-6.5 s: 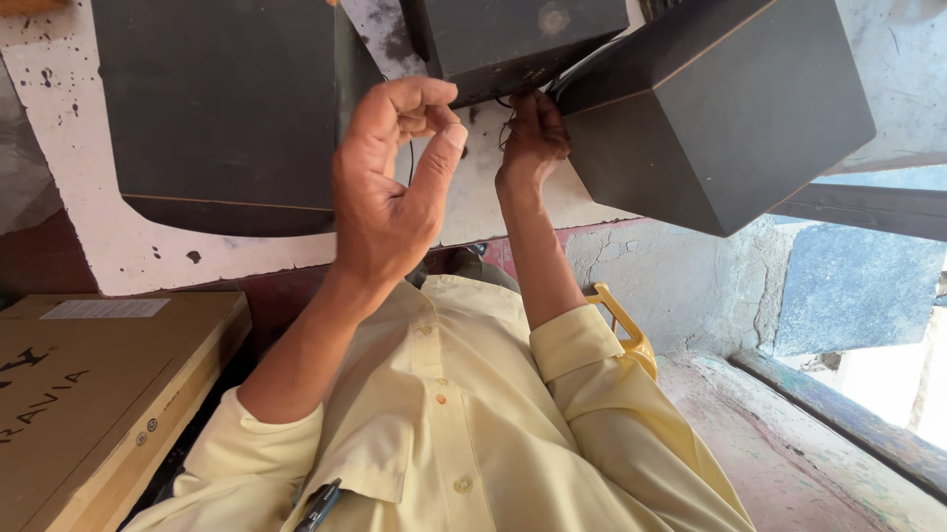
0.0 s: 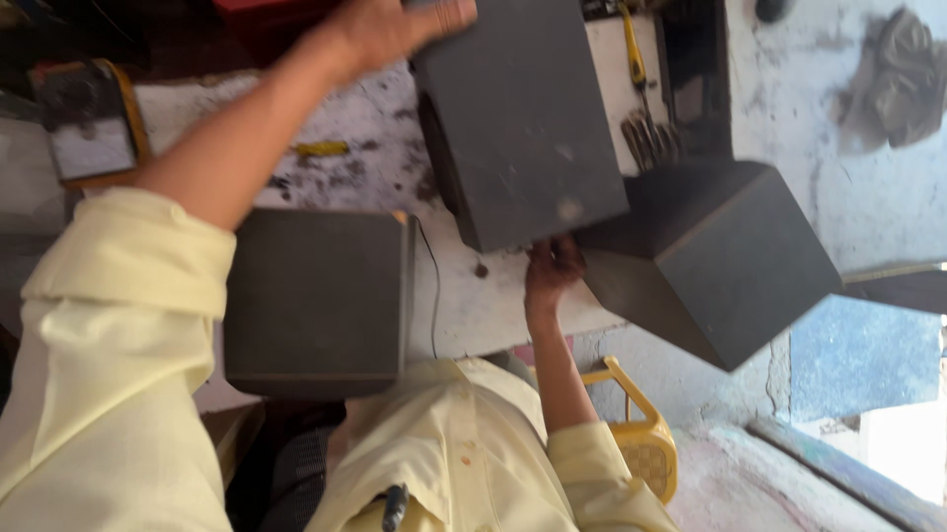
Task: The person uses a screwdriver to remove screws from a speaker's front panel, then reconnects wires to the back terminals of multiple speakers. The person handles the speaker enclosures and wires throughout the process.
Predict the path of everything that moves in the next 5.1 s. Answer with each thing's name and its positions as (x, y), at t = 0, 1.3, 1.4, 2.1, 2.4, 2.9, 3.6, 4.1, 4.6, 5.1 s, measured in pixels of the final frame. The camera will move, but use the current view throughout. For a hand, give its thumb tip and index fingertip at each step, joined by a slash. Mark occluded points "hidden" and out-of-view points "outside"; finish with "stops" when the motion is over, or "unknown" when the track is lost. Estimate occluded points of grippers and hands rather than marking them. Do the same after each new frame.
left hand: (474, 42)/outside (439, 49)/outside (444, 48)/outside (441, 39)/outside (440, 35)/outside (437, 36)/outside (436, 33)/outside (437, 32)/(432, 7) (435, 32)/(426, 21) (424, 32)/(405, 38)
right hand: (544, 234)/(540, 234) (555, 264)/(572, 248) (557, 267)/(575, 250) (546, 251)/(551, 250) (544, 238)/(540, 234) (540, 234)/(540, 226) stops

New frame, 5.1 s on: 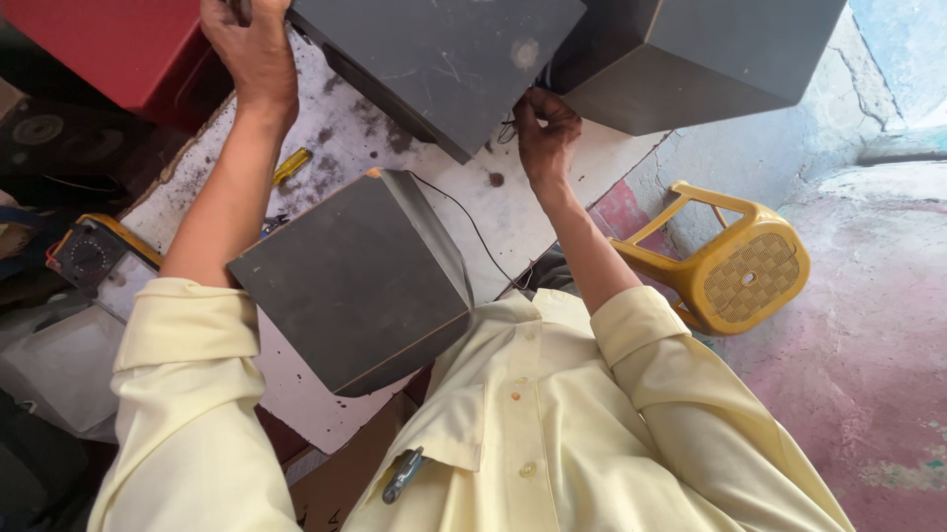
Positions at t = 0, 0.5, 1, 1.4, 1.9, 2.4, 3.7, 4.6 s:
thin black speaker wire: (479, 236) (479, 236) (479, 236) (481, 239) (567, 187) (560, 235) (561, 225) (552, 240)
thin black speaker wire: (507, 130) (502, 132) (524, 157) stops
right hand: (520, 99)/(516, 95) (524, 101)/(521, 100) (643, 178)/(647, 161) (513, 264)/(506, 288) (674, 204)/(668, 204) (676, 240)/(658, 242) (626, 173)/(610, 163) (579, 150)/(574, 143)

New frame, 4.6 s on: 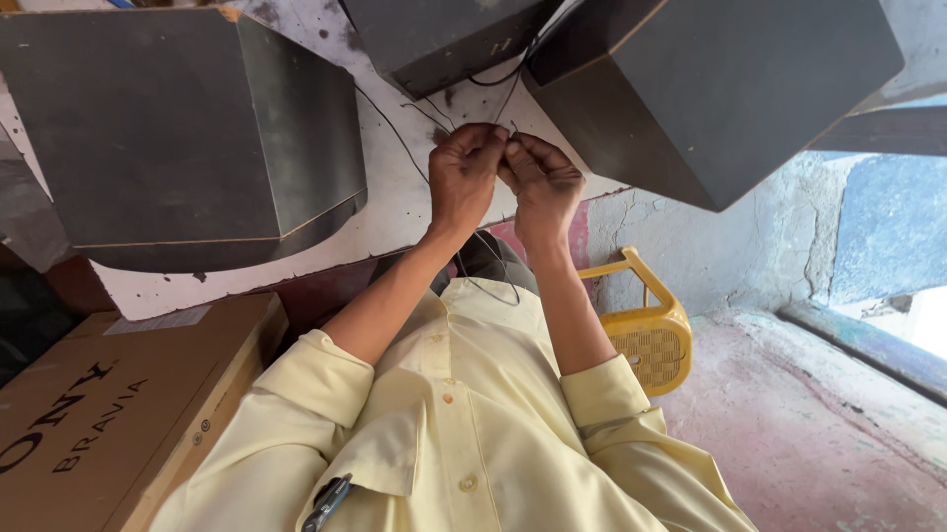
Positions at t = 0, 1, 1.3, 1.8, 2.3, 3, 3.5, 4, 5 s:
thin black speaker wire: (444, 222) (472, 223) (471, 223) (474, 226) (473, 224) (469, 223) (468, 223) (438, 204) (270, 321)
left hand: (497, 132)/(504, 136) (479, 82)/(481, 88) (481, 78)/(479, 80) (483, 74)/(482, 75) (483, 74)/(483, 77) (482, 71)/(483, 70) (484, 74)/(484, 71) (473, 221)/(471, 217) (244, 291)/(247, 290)
right hand: (516, 146)/(516, 137) (503, 83)/(500, 74) (499, 70)/(496, 63) (501, 68)/(497, 60) (502, 68)/(496, 61) (503, 65)/(492, 60) (504, 67)/(494, 62) (519, 210)/(516, 210) (214, 370)/(232, 332)

